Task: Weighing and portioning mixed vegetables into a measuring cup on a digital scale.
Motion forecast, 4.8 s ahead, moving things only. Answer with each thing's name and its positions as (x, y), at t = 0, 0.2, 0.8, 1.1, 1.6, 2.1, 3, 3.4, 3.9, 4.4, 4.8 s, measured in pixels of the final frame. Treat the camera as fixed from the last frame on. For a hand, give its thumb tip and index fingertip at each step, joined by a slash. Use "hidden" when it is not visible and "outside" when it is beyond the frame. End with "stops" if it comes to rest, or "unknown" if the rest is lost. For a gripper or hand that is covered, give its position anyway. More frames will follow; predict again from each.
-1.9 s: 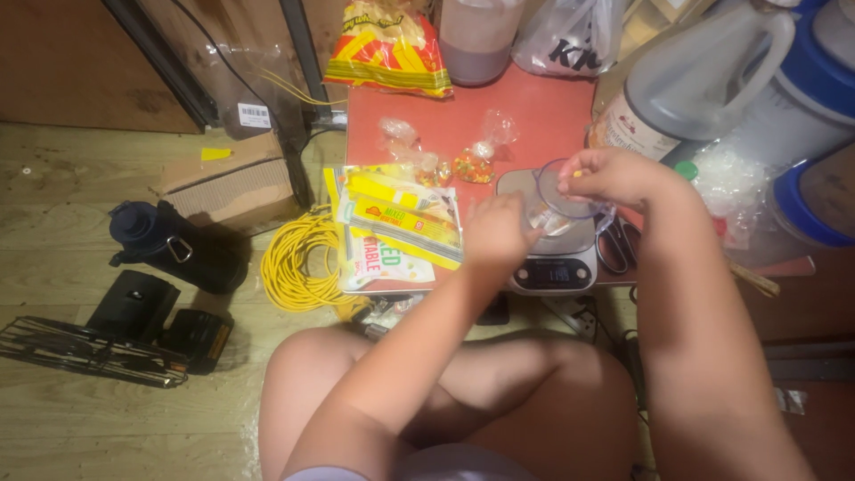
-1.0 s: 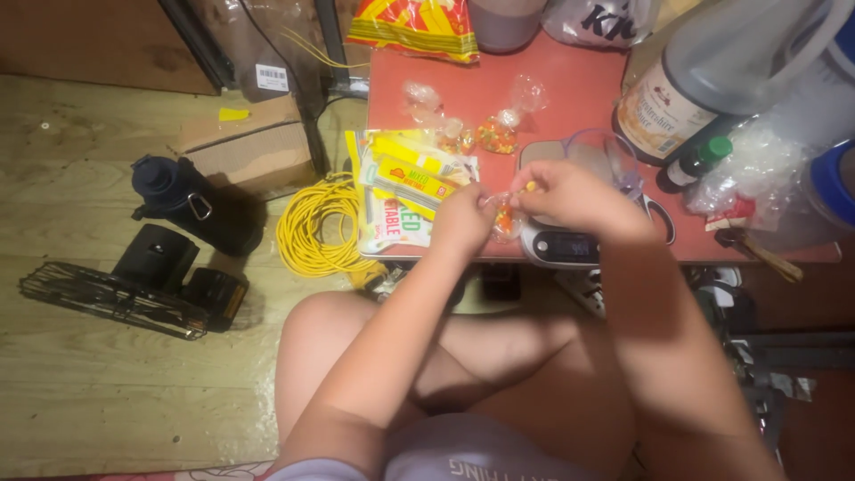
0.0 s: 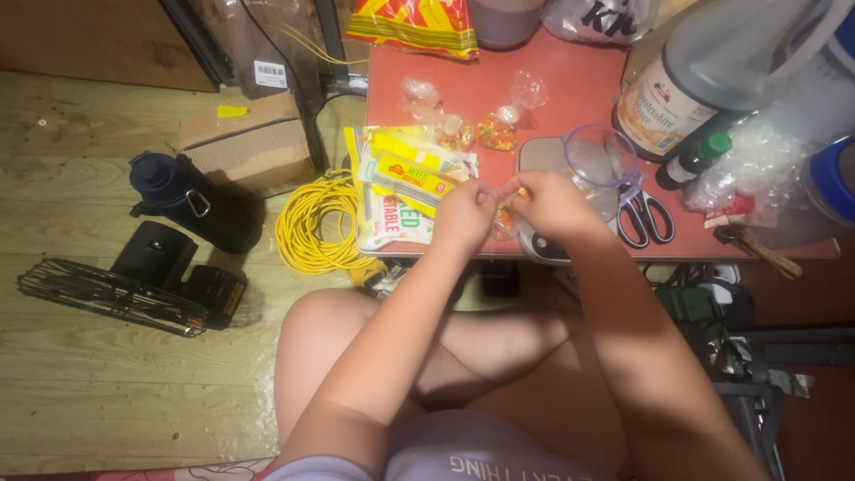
left hand: (497, 195)/(488, 195) (497, 194)/(488, 195) (495, 196)/(488, 195) (493, 196)/(488, 196) (492, 196)/(486, 196) (492, 197)/(487, 195) (491, 196)/(486, 195) (536, 189)/(515, 151) (575, 204)/(553, 152) (572, 205)/(557, 160) (572, 204)/(555, 159)
right hand: (510, 203)/(511, 194) (507, 200)/(509, 194) (509, 197)/(509, 190) (510, 200)/(510, 191) (515, 208)/(508, 191) (516, 203)/(512, 187) (514, 193)/(512, 180) (588, 138)/(586, 132) (575, 178)/(565, 175) (575, 186)/(573, 196) (575, 184)/(567, 193)

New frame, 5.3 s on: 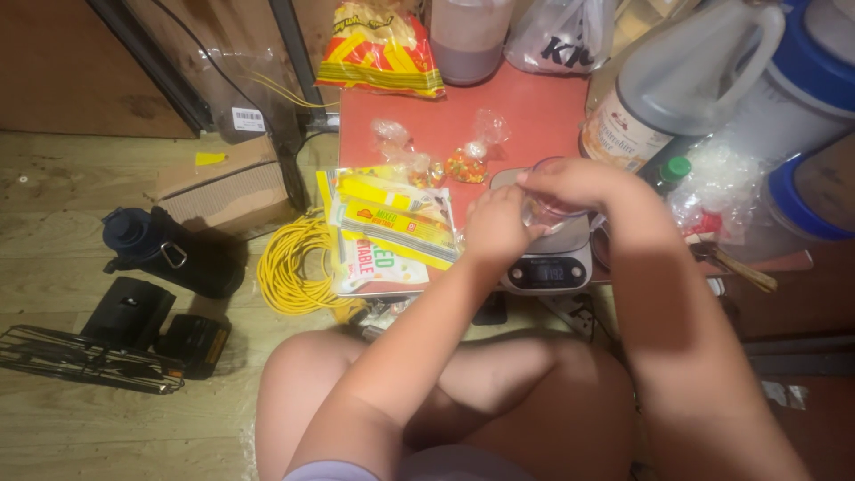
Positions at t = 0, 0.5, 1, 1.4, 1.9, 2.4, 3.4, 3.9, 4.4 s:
pinch of diced vegetables: hidden (539, 200) (556, 184) (558, 175) (542, 208) hidden hidden hidden hidden
left hand: (547, 233)/(523, 192) (546, 232)/(524, 185) (544, 231)/(522, 187) (540, 229)/(512, 181) (465, 235)/(451, 218) (466, 246)/(453, 229) (465, 245)/(458, 233) stops
right hand: (523, 175)/(528, 196) (536, 191)/(536, 196) (533, 202)/(537, 198) (549, 185)/(549, 181) (544, 196)/(542, 192) (485, 236)/(488, 232) (491, 241)/(482, 232) (491, 240)/(480, 232) (489, 237)/(484, 226)

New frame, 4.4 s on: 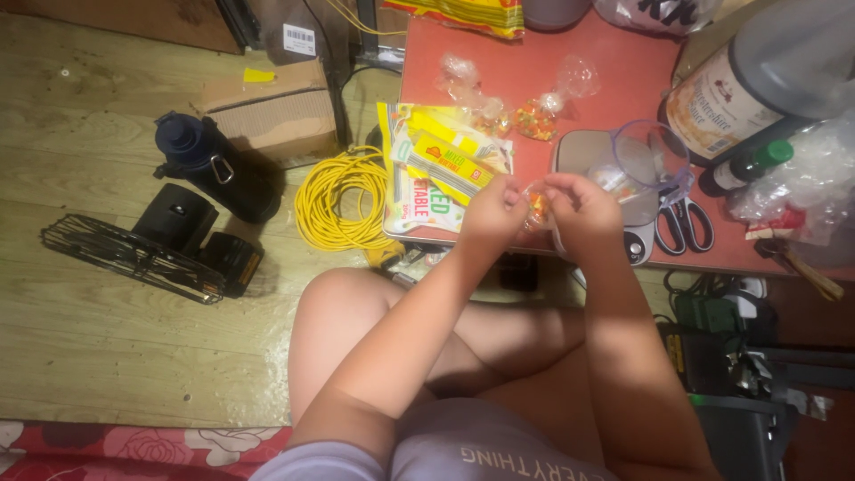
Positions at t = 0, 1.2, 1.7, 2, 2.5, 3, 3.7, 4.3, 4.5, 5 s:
pinch of diced vegetables: hidden hidden hidden hidden hidden (628, 175) (658, 129) (560, 179) (544, 190) (558, 191)
left hand: (526, 198)/(519, 185) (619, 203)/(596, 123) (624, 204)/(603, 133) (622, 207)/(604, 137) (619, 205)/(603, 139) (618, 203)/(601, 137) (572, 158)/(551, 113) (524, 196)/(506, 177) (522, 200)/(507, 180) (517, 196)/(513, 180)
right hand: (551, 193)/(547, 181) (626, 186)/(619, 177) (610, 195)/(610, 200) (610, 172)/(610, 191) (613, 150)/(609, 167) (617, 167)/(616, 167) (672, 122)/(668, 115) (578, 172)/(574, 166) (554, 182)/(552, 173) (545, 192)/(542, 185)

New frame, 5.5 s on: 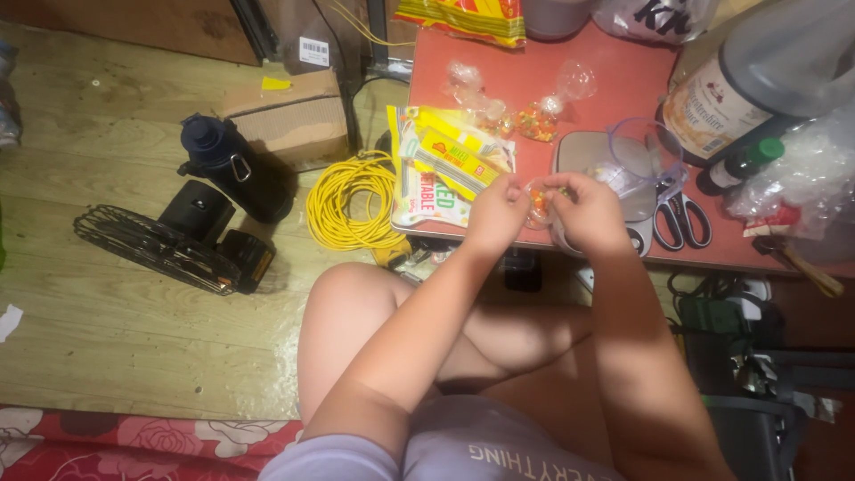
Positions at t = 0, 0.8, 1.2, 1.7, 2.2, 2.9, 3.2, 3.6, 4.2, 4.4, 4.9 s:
left hand: (527, 194)/(519, 181) (526, 195)/(519, 181) (527, 195)/(520, 184) (527, 196)/(521, 183) (525, 196)/(521, 184) (578, 167)/(566, 133) (612, 186)/(601, 128) (604, 191)/(605, 138) stops
right hand: (551, 193)/(545, 186) (560, 191)/(547, 183) (557, 196)/(542, 184) (556, 200)/(540, 177) (553, 190)/(542, 171) (651, 137)/(640, 126) (631, 155)/(623, 146) (617, 178)/(614, 172) (603, 201)/(598, 202) (607, 197)/(598, 196) (613, 154)/(602, 171)

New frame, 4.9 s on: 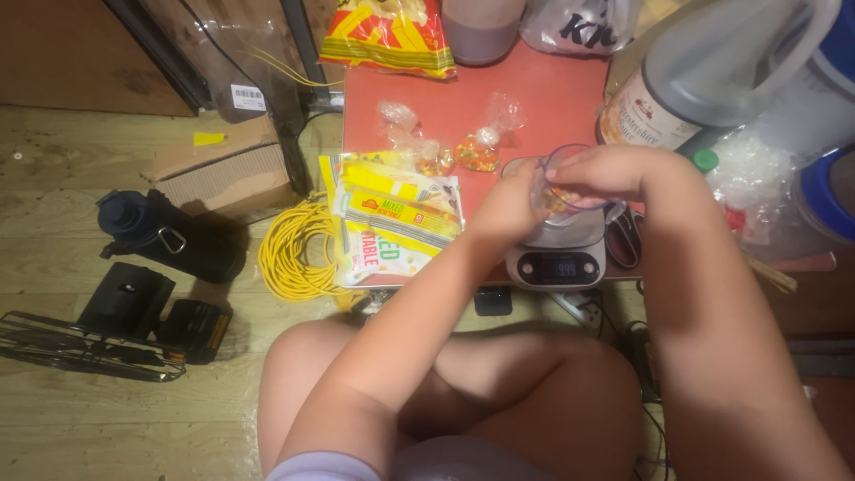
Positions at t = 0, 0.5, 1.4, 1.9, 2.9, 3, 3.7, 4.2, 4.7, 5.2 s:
pinch of diced vegetables: hidden hidden (566, 161) (512, 206) (501, 215) (500, 215) hidden hidden hidden hidden
left hand: (548, 214)/(537, 158) (548, 213)/(538, 158) (480, 199)/(467, 170) (485, 217)/(466, 221) (473, 216)/(467, 213) (473, 218)/(467, 214) (473, 217)/(468, 214) (479, 217)/(469, 215) (529, 196)/(526, 170) (532, 197)/(536, 177)
right hand: (553, 176)/(546, 193) (546, 190)/(554, 191) (576, 147)/(570, 141) (491, 219)/(491, 215) (491, 226)/(486, 216) (491, 227)/(486, 216) (496, 230)/(483, 218) (500, 226)/(490, 218) (576, 174)/(570, 164) (553, 197)/(551, 185)

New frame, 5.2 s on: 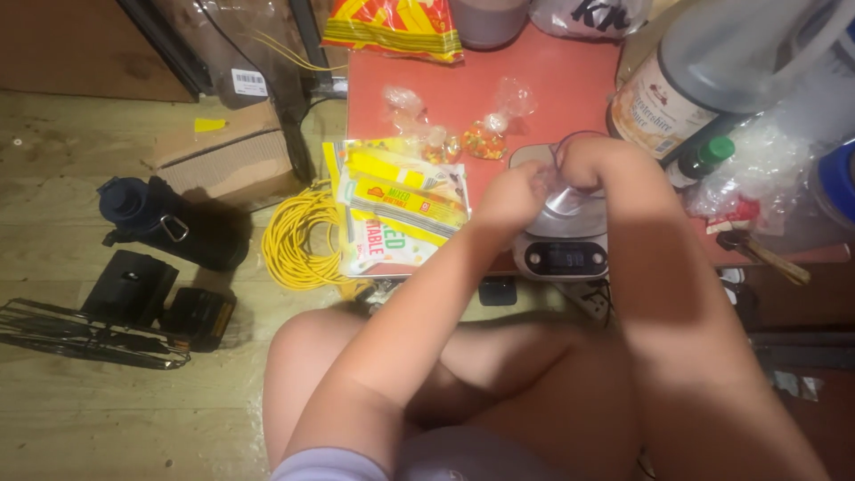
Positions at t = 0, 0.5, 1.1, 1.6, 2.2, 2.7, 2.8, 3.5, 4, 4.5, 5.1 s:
left hand: (540, 185)/(544, 164) (550, 188)/(550, 170) (554, 190)/(547, 173) (542, 183)/(544, 173) (547, 191)/(547, 172) (548, 190)/(549, 172) (546, 189)/(547, 168) (552, 187)/(544, 170) (549, 187)/(544, 176) (554, 183)/(548, 170) (518, 198)/(509, 173)
right hand: (561, 185)/(559, 173) (559, 184)/(553, 183) (552, 184)/(552, 182) (559, 182)/(556, 187) (547, 184)/(548, 194) (551, 179)/(550, 189) (546, 182)/(544, 192) (560, 182)/(561, 186) (548, 177)/(548, 190) (551, 174)/(567, 179) (558, 167)/(559, 165)

